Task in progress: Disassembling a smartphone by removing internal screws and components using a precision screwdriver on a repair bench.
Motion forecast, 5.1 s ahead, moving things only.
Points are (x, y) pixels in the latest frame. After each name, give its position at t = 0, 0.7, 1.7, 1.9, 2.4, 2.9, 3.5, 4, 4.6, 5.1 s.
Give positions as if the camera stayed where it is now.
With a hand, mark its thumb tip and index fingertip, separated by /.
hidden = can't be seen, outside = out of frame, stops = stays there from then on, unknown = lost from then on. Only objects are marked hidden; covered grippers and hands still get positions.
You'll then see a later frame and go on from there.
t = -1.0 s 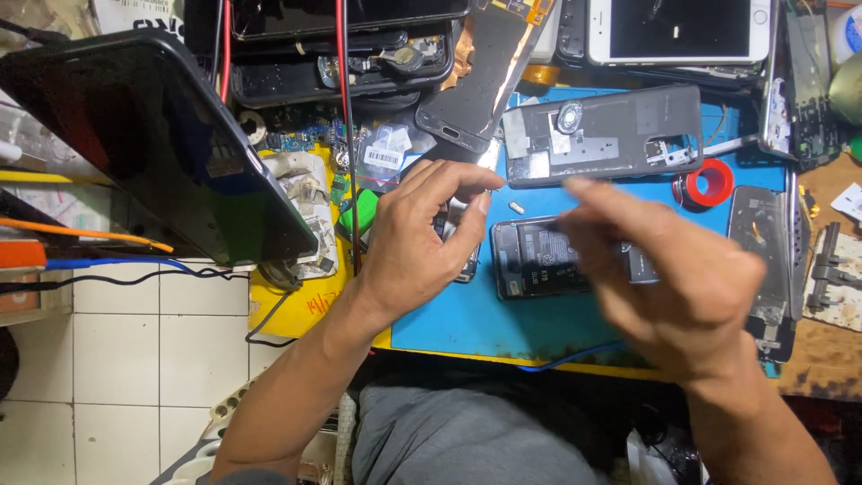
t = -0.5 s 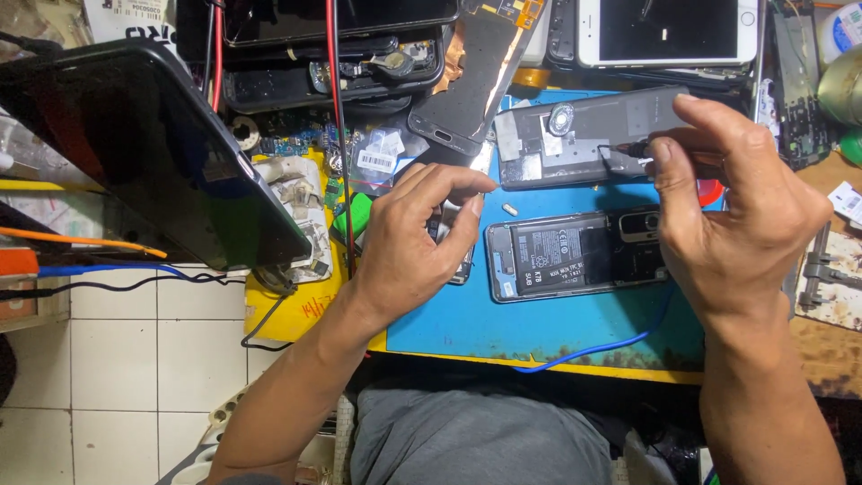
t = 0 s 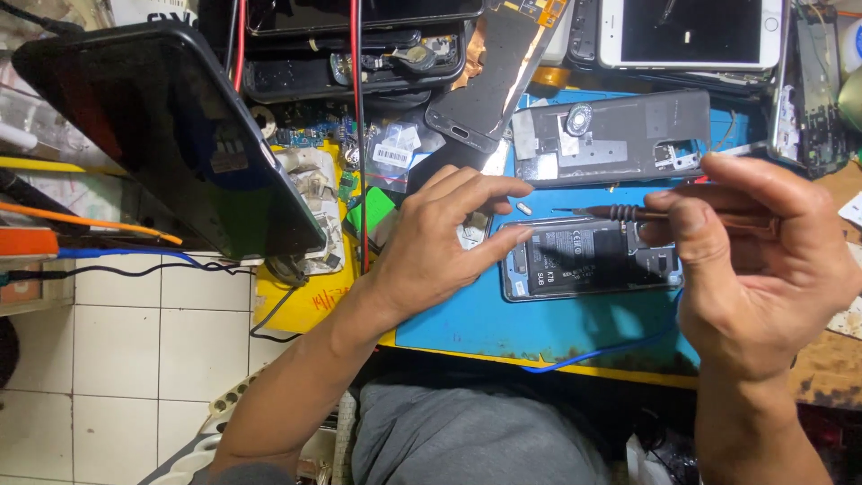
precision screwdriver: (663, 217) (593, 269) (588, 272) (588, 272) (589, 273) (587, 273) (588, 276) (590, 277) (585, 272) (581, 283)
left hand: (528, 232)/(527, 194) (502, 206)/(517, 186) stops
right hand: (685, 191)/(720, 164) (606, 256)/(618, 232) (597, 265)/(610, 241) (597, 263)/(611, 239) (597, 266)/(612, 238) (597, 267)/(611, 240) (597, 272)/(611, 245) (599, 274)/(616, 246) (592, 264)/(609, 240) (580, 284)/(596, 263)

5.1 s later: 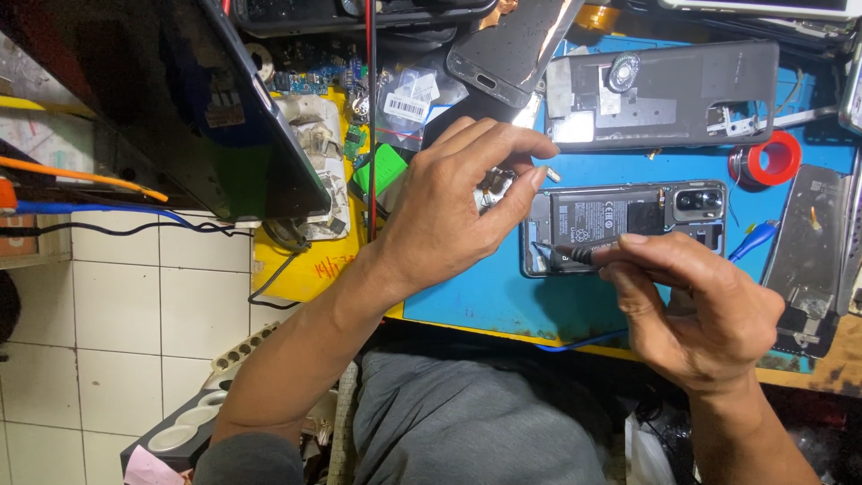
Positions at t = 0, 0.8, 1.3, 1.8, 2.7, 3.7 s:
precision screwdriver: (614, 260) (595, 286) (598, 282) (595, 278) (612, 253) hidden
left hand: (538, 173)/(549, 158) (539, 230)/(551, 199) (536, 234)/(548, 210) (535, 234)/(545, 211) (526, 173)/(546, 158) (560, 182)/(577, 119)
right hand: (612, 261)/(635, 239) (597, 295)/(598, 297) (603, 283)/(609, 284) (594, 277)/(604, 274) (544, 248)/(554, 160) outside

